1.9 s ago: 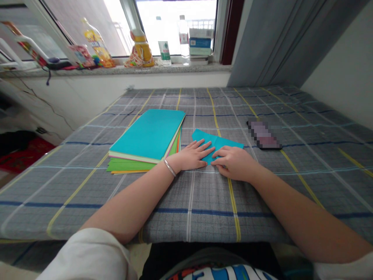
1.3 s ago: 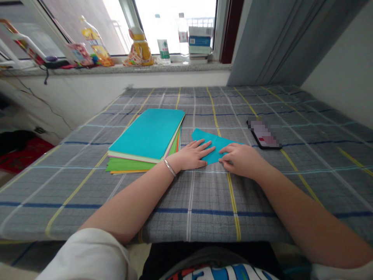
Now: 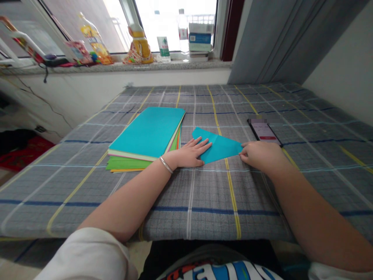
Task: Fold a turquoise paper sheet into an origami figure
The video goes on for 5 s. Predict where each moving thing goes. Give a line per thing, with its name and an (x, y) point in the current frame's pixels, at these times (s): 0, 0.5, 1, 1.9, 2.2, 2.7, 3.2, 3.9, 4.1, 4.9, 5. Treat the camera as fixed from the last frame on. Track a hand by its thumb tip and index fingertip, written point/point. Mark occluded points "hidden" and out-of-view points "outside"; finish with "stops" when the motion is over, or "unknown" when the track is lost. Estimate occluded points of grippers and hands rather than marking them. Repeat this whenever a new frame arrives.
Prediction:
folded turquoise paper sheet: (216, 146) (215, 145) (215, 143) (214, 139) (214, 139) (213, 139) (213, 140) (212, 138) (211, 138) (215, 136) (216, 137)
left hand: (202, 163)/(211, 145) (204, 156)/(210, 144) (213, 163)/(211, 156) (215, 152)/(211, 153) (211, 147)/(206, 150) (212, 147)/(208, 150) (213, 148)/(209, 151) (208, 145)/(207, 148) (206, 144)/(205, 147) (209, 148)/(209, 149) (210, 149)/(209, 150)

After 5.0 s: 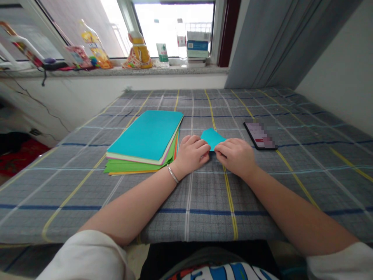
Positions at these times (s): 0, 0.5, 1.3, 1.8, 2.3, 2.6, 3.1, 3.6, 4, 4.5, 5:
folded turquoise paper sheet: (213, 139) (214, 140) (215, 139) (215, 140) (215, 140) (215, 140) (214, 143) (217, 148) (224, 146) (219, 150) (214, 152)
left hand: (208, 152)/(207, 152) (206, 151)/(205, 151) (200, 149)/(199, 150) (202, 149)/(198, 150) (199, 150)/(198, 150) (198, 147)/(199, 148) (197, 152)/(198, 151) (200, 151)/(202, 149) (204, 153)/(209, 144) (205, 160)/(212, 152) (208, 174)/(216, 157)
right hand: (218, 150)/(217, 153) (221, 149)/(219, 153) (224, 149)/(223, 150) (224, 149)/(222, 151) (225, 150)/(224, 151) (224, 151)/(223, 152) (220, 156)/(220, 153) (226, 144)/(227, 135) (232, 143)/(227, 141) (231, 150)/(224, 146) (224, 157)/(221, 158)

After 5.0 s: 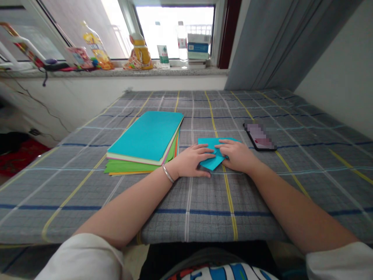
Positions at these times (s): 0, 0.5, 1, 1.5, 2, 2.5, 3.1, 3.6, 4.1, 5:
left hand: (208, 175)/(216, 158) (195, 155)/(207, 155) (196, 156)/(205, 154) (203, 157)/(206, 151) (214, 171)/(217, 152) (213, 172)/(216, 152) (209, 167)/(214, 157) (208, 163)/(209, 160) (204, 154)/(200, 153) (202, 149)/(200, 149)
right hand: (224, 158)/(221, 159) (220, 159)/(214, 152) (227, 149)/(226, 146) (230, 147)/(229, 148) (234, 149)/(232, 149) (220, 156)/(215, 145) (214, 169)/(211, 149) (218, 165)/(212, 154) (224, 155)/(222, 152) (223, 149)/(225, 148)

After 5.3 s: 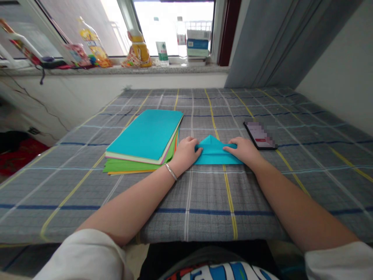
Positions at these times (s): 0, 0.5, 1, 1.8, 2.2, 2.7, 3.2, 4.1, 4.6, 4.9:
folded turquoise paper sheet: (213, 152) (211, 151) (210, 151) (211, 152) (211, 153) (217, 153) (220, 153) (215, 152) (216, 151) (218, 152)
left hand: (201, 148)/(199, 147) (208, 162)/(205, 154) (200, 163)/(202, 162) (198, 147)/(195, 148) (197, 149)/(197, 148) (215, 169)/(220, 153) unknown
right hand: (224, 148)/(227, 147) (216, 161)/(212, 155) (219, 160)/(216, 161) (222, 146)/(224, 147) (221, 147)/(223, 147) (223, 146)/(225, 145) (235, 149)/(235, 144) (214, 152)/(217, 147) (215, 152)/(219, 144) (222, 153)/(224, 144)

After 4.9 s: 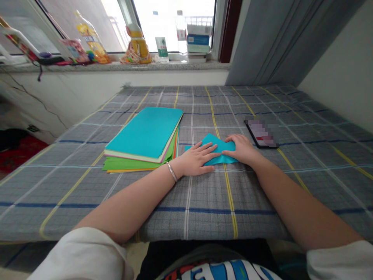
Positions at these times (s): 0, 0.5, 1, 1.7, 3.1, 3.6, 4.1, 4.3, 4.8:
right hand: (223, 151)/(225, 142) (232, 152)/(232, 140) (242, 150)/(236, 137) (222, 151)/(217, 140) (236, 151)/(223, 138) (241, 152)/(227, 139) (239, 138)/(231, 139) (237, 137)/(230, 139) (226, 145)/(228, 145)

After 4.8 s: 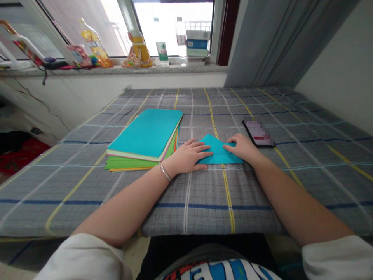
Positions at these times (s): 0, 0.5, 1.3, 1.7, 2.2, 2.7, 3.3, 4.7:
folded turquoise paper sheet: (215, 151) (211, 135) (219, 131) (225, 135) (215, 138) (217, 138) (214, 153) (212, 149)
left hand: (208, 168)/(213, 154) (219, 162)/(219, 140) (218, 155)/(220, 150) (210, 150)/(209, 148) (193, 139)/(196, 135) (193, 136)/(187, 131) (190, 145)/(193, 140) (206, 160)/(205, 157)
right hand: (224, 145)/(227, 145) (225, 139)/(224, 141) (222, 142)/(221, 140) (218, 147)/(214, 143) (227, 140)/(237, 125) (235, 132)/(236, 129) (230, 146)/(229, 143) (223, 164)/(213, 158)

